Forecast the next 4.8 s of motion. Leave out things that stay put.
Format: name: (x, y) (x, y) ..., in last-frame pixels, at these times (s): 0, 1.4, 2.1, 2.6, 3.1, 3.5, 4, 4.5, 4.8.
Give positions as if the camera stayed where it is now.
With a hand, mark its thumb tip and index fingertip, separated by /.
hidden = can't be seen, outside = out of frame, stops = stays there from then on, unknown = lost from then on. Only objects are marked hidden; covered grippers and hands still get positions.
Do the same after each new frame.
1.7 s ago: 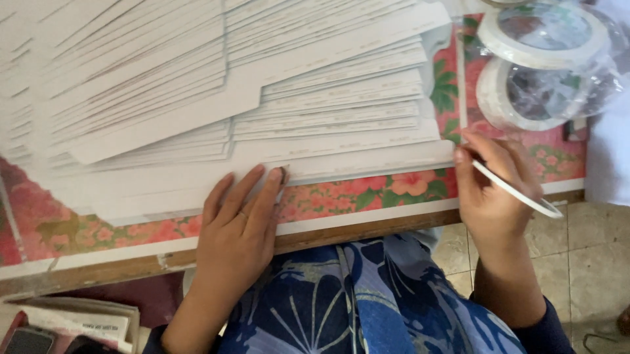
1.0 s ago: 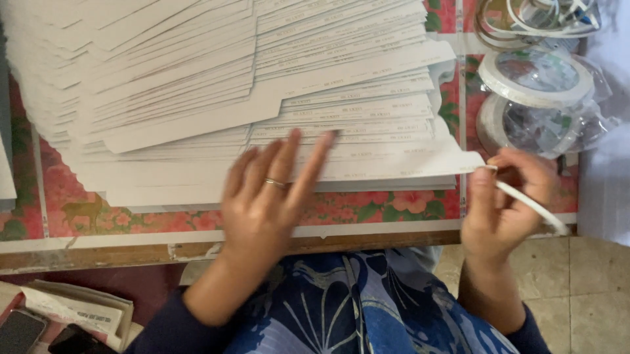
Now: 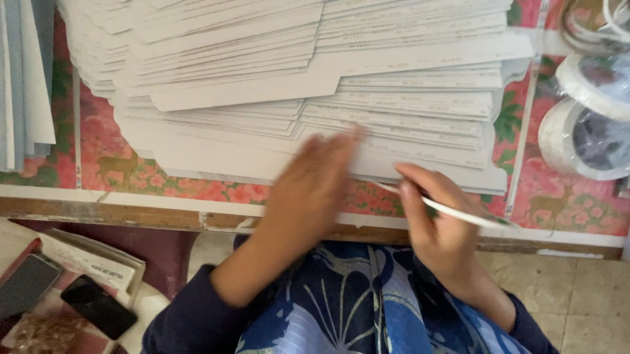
thin white tape roll: (469, 215) (603, 228) (565, 250) (453, 209) (562, 235) (571, 233) (581, 225) (554, 271) (485, 220)
white die-cut paper sheet: (266, 165) (295, 154) (275, 145) (275, 145) hidden hidden hidden hidden hidden
white die-cut paper sheet: hidden hidden (267, 165) (267, 165) (286, 163) (291, 167) (294, 154) (294, 153) hidden
left hand: (344, 175)/(357, 136) (352, 138)/(414, 133) (483, 212)/(492, 156) (317, 172)/(316, 136) (316, 181)/(332, 153) (416, 202)/(476, 172) (408, 170)/(436, 160) (466, 214)/(487, 171) (353, 176)/(365, 149)
right hand: (409, 185)/(399, 169) (556, 180)/(588, 179) (535, 193)/(538, 177) (399, 179)/(391, 164) (514, 179)/(515, 168) (524, 175)/(525, 177) (529, 174)/(540, 171) (501, 210)/(501, 204) (420, 189)/(412, 171)

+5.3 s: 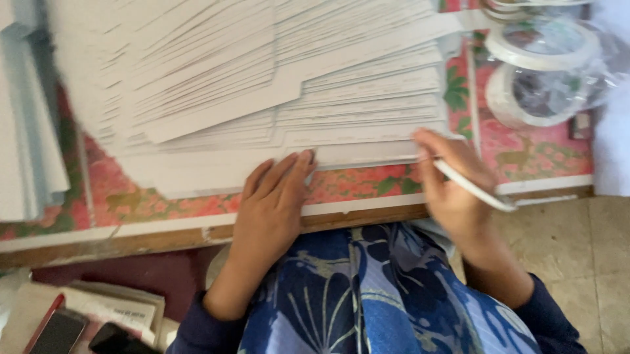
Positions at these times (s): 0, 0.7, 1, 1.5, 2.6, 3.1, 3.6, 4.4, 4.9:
thin white tape roll: (475, 188) (577, 158) (522, 155) (517, 209) (529, 173) (570, 168) (534, 187) (405, 178) (519, 177)
white die-cut paper sheet: (266, 166) (284, 171) (285, 158) (277, 159) hidden hidden hidden hidden hidden
white die-cut paper sheet: hidden hidden hidden (277, 177) (286, 162) (295, 159) (277, 159) hidden hidden
white die-cut paper sheet: hidden hidden hidden hidden hidden hidden (269, 175) (269, 175) (285, 178)
left hand: (301, 186)/(309, 156) (461, 162)/(500, 130) (356, 136)/(384, 111) (443, 165)/(442, 133) (328, 176)/(332, 155) (404, 134)/(458, 121) (424, 169)/(429, 132) (300, 187)/(315, 158) (372, 181)/(394, 151)
right hand: (426, 148)/(417, 133) (497, 136)/(496, 127) (459, 128)/(467, 131) (457, 168)/(457, 165) (479, 135)/(480, 133) (521, 118)/(525, 114) (491, 147)/(490, 132) (353, 155)/(344, 147) (470, 137)/(472, 134)

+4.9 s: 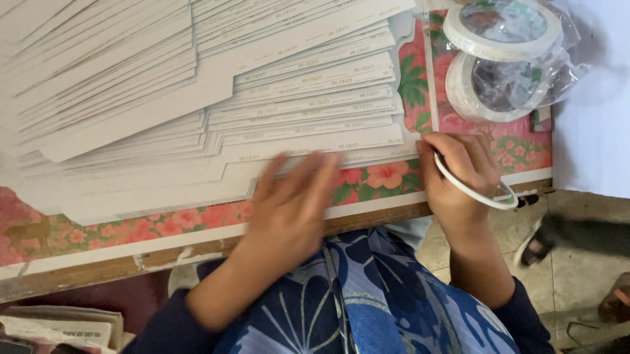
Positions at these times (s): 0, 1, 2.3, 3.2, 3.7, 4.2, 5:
thin white tape roll: (476, 184) (484, 213) (472, 180) (498, 183) (409, 198) (414, 185) (560, 152)
white die-cut paper sheet: (226, 190) (211, 178) hidden hidden hidden hidden hidden
white die-cut paper sheet: hidden (214, 196) (221, 190) (206, 163) hidden hidden hidden
left hand: (318, 196)/(341, 161) (408, 186)/(401, 138) (365, 186)/(409, 148) (349, 164)/(363, 125) (287, 180)/(289, 143) (228, 201)/(248, 170) (302, 155)/(358, 138)
right hand: (426, 138)/(429, 136) (433, 164)/(436, 150) (429, 140)/(428, 138) (456, 138)/(458, 112) (351, 177)/(340, 163) (361, 153)/(353, 134) (484, 116)/(487, 108)

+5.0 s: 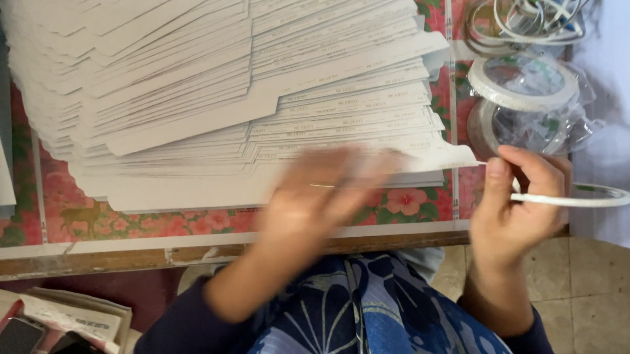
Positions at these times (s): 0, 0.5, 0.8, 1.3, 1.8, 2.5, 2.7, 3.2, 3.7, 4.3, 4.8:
thin white tape roll: (571, 197) (513, 223) (477, 246) (370, 202) (501, 209) (488, 193) (476, 194) (462, 262) (371, 198) (488, 198) (495, 198)
white die-cut paper sheet: hidden (240, 194) (240, 194) (240, 194) (257, 193) (248, 180) (258, 162) (245, 174) hidden hidden hidden
left hand: (336, 175)/(391, 165) (327, 181)/(350, 153) (415, 220)/(416, 173) (240, 218)/(248, 190) (283, 205)/(291, 180) (279, 161)/(314, 143) (238, 130)/(256, 104) (415, 202)/(425, 167) (238, 219)/(251, 191) (288, 208)/(310, 178) (382, 209)/(395, 186)
right hand: (502, 158)/(505, 152) (475, 186)/(470, 158) (432, 204)/(430, 195) (319, 181)/(313, 165) (455, 168)/(457, 163) (441, 159)/(446, 159) (435, 160)/(435, 157) (406, 225)/(411, 219) (320, 185)/(311, 174) (446, 169)/(448, 162) (440, 169)/(444, 169)

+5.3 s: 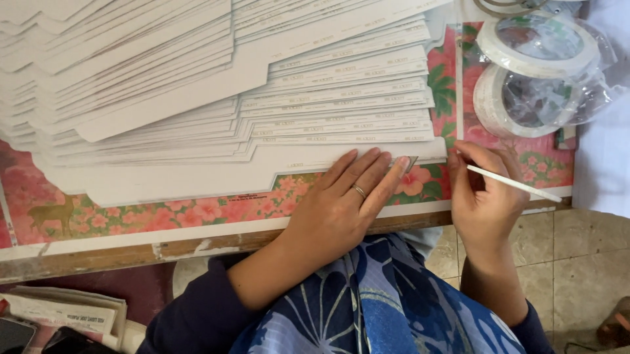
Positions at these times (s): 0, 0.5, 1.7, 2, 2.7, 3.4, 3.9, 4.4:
thin white tape roll: (514, 183) (516, 156) (491, 241) (426, 186) (504, 186) (545, 185) (518, 188) (438, 202)
white die-cut paper sheet: hidden hidden (231, 184) (231, 184) (248, 177) (253, 164) (241, 152) hidden
left hand: (377, 188)/(404, 162) (425, 202)/(458, 161) (431, 173)/(442, 130) (277, 171)/(278, 131) (266, 190)/(279, 163) (299, 154)/(321, 122) (362, 167)/(392, 131) (312, 175)/(337, 137)
right hand: (457, 151)/(458, 144) (453, 154)/(449, 147) (434, 193)/(437, 184) (364, 174)/(355, 159) (454, 148)/(455, 143) (515, 139)/(521, 133) (475, 147)/(474, 119) (375, 182)/(364, 168)

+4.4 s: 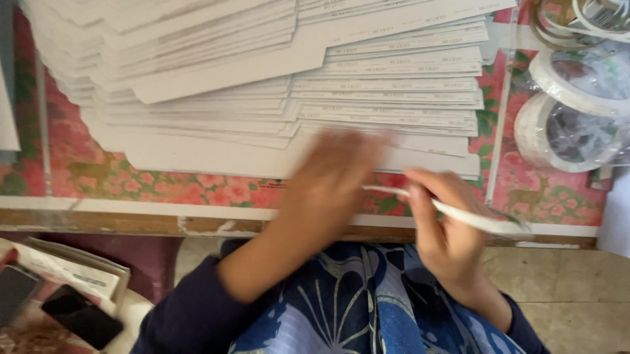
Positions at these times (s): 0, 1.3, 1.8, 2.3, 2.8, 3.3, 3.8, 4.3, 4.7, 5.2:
thin white tape roll: (479, 217) (601, 214) (558, 217) (444, 187) (464, 208) (518, 205) (531, 195) (547, 227) (446, 192) (457, 203)
white die-cut paper sheet: (271, 162) (280, 160) (277, 150) hidden hidden hidden hidden hidden hidden hidden
left hand: (352, 172)/(388, 138) (462, 189)/(491, 162) (415, 182)/(445, 153) (315, 172)/(327, 131) (290, 172)/(306, 145) (396, 194)/(444, 176) (409, 163)/(439, 149) (451, 200)/(444, 152) (318, 173)/(330, 131) (277, 169)/(292, 138)
right hand: (417, 189)/(405, 174) (548, 158)/(551, 155) (514, 171)/(514, 150) (386, 167)/(374, 155) (411, 169)/(406, 150) (471, 162)/(472, 161) (492, 146)/(493, 143) (499, 179)/(503, 163) (384, 170)/(374, 157) (410, 162)/(407, 149)

